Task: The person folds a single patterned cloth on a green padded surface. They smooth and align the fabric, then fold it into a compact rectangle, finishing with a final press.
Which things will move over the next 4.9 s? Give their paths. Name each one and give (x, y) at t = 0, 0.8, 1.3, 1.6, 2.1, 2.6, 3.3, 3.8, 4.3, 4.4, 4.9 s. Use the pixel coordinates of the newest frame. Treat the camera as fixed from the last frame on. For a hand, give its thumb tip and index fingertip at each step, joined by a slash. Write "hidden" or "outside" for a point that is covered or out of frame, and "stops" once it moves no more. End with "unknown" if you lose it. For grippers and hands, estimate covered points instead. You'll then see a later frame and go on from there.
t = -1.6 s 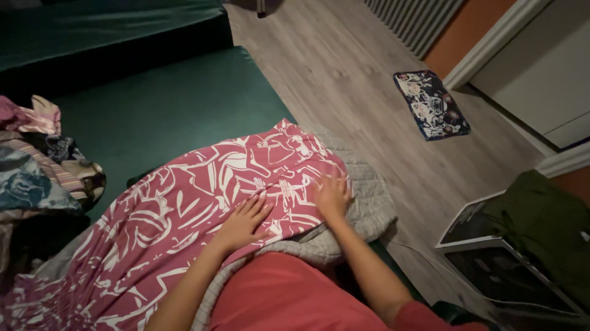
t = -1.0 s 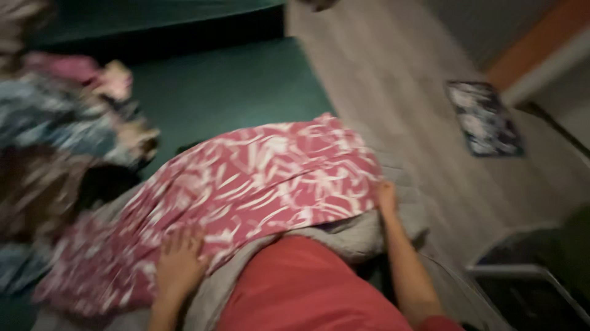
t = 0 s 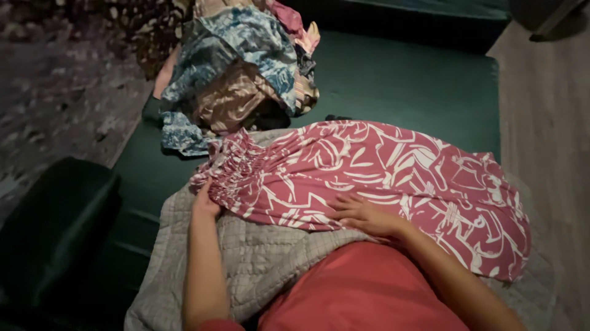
pink dress with white pattern: (361, 182) (358, 179) (356, 178) (350, 177) (347, 175) (352, 174) (352, 176) (348, 178) (357, 174) (357, 174) (357, 169)
left hand: (212, 174)/(219, 171) (191, 193)/(191, 186) (164, 183)/(168, 178) (178, 163)/(180, 171) (250, 192)/(247, 186) (282, 235)/(285, 229) (288, 247)/(291, 240) (318, 212)/(309, 190) (339, 221)/(339, 189) (359, 220)/(367, 194) (426, 251)/(449, 214)
right hand: (344, 223)/(329, 214) (336, 220)/(322, 213) (336, 219)/(323, 214) (322, 224)/(306, 212) (276, 218)/(260, 197) (295, 185)/(298, 179) (293, 179)/(299, 174) (336, 228)/(321, 206) (455, 232)/(471, 218) (440, 229)/(455, 216) (498, 202)/(508, 198)

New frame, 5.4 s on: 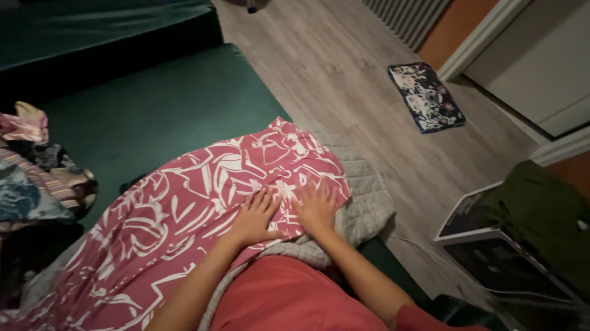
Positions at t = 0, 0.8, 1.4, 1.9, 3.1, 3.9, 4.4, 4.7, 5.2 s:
pink dress with white pattern: (195, 211) (199, 206) (196, 213) (194, 216) (194, 234) (186, 236) (189, 218) stops
left hand: (286, 237)/(279, 195) (300, 240)/(320, 227) (302, 241)/(315, 226) (250, 248)/(252, 226) outside (67, 239)/(59, 243) (223, 175)/(215, 159) (222, 176)/(213, 159) (227, 175)/(217, 157)
right hand: (295, 199)/(302, 180) (357, 162)/(356, 170) (305, 181)/(313, 167) (299, 192)/(308, 173) (206, 255)/(185, 242) (225, 197)/(220, 178) (224, 166)/(223, 147) (254, 140)/(259, 128) (276, 122)/(277, 118)

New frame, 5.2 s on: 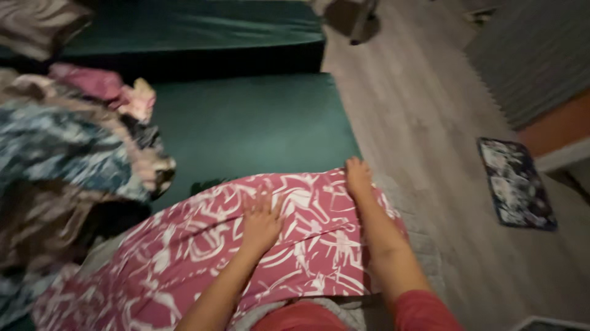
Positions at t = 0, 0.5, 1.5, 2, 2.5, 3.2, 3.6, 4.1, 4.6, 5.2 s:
pink dress with white pattern: (240, 244) (226, 259) (231, 266) (238, 266) (234, 281) (244, 273) (236, 269) stops
left hand: (285, 216)/(282, 195) (190, 226)/(178, 214) (105, 244)/(104, 239) (139, 240)/(130, 234) (89, 292)/(89, 288) (174, 287)/(175, 269) (306, 264)/(308, 238) (306, 271)/(305, 240) (302, 275)/(301, 244) (280, 283)/(272, 251)
right hand: (346, 170)/(347, 165) (359, 167)/(358, 158) (372, 154)/(375, 148) (376, 157)/(377, 149) (412, 187)/(415, 182) (399, 203)/(397, 203) (385, 187)/(393, 188) (317, 242)/(322, 229) (339, 230)/(348, 221) (372, 223)/(384, 214)

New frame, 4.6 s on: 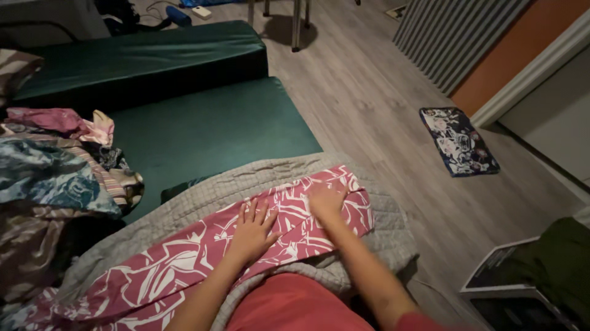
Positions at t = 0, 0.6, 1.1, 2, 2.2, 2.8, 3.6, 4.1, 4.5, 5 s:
pink dress with white pattern: (214, 241) (218, 242) (212, 259) (221, 256) (219, 260) (223, 265) (217, 254) (216, 248) (216, 247) (219, 243)
left hand: (281, 233)/(276, 207) (263, 243)/(251, 219) (187, 283)/(162, 264) (42, 304)/(48, 304) outside outside (166, 225)/(164, 227) (252, 237)/(240, 211) (261, 239)/(240, 209) (293, 229)/(283, 199)
right hand: (309, 193)/(316, 186) (336, 182)/(346, 174) (284, 225)/(281, 208) (180, 291)/(157, 279) (181, 293)/(158, 279) (220, 267)/(205, 250) (215, 242)/(204, 221) (257, 227)/(256, 204) (260, 228)/(257, 206) (329, 171)/(332, 169)

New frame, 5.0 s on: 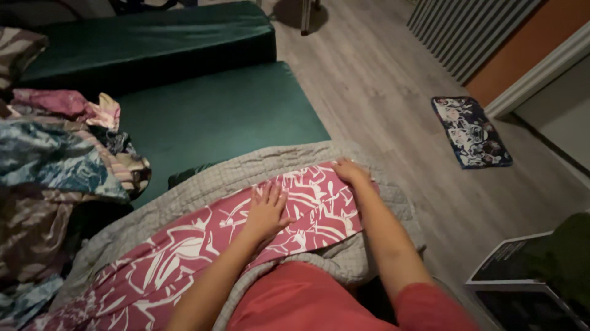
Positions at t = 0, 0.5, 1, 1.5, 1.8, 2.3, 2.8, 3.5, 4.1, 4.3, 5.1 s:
pink dress with white pattern: (219, 232) (222, 229) (220, 231) (219, 234) (216, 234) (214, 246) (207, 256) (205, 262) (213, 252) (210, 250) (197, 258)
left hand: (293, 220)/(284, 189) (295, 225)/(292, 195) (286, 234)/(290, 215) (279, 236)/(285, 221) (273, 240)/(276, 217) (230, 259)/(215, 233) (185, 287)/(161, 270) outside outside outside outside
right hand: (331, 162)/(334, 160) (296, 209)/(299, 190) (355, 163)/(354, 169) (361, 164)/(363, 168) (321, 202)/(326, 187) (331, 188)/(339, 174) (288, 242)/(284, 213) (230, 279)/(204, 261) outside outside outside

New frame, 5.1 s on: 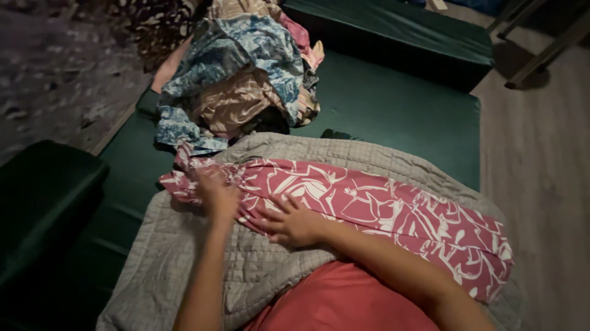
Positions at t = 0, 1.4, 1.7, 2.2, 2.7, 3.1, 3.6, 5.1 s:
pink dress with white pattern: (336, 204) (344, 206) (339, 201) (345, 201) (353, 197) stops
left hand: (229, 186)/(220, 167) (356, 213)/(355, 191) (365, 218)/(367, 195) (414, 237)/(426, 209) (414, 243)/(423, 206) (412, 239)/(419, 208) (408, 245)/(423, 226) (393, 256)/(415, 233)
right hand: (272, 242)/(255, 223) (382, 223)/(390, 201) (461, 242)/(473, 234) (421, 230)/(430, 218) (457, 213)/(464, 213) (455, 247)/(466, 241) (515, 249)/(506, 254) (520, 286)/(504, 291)

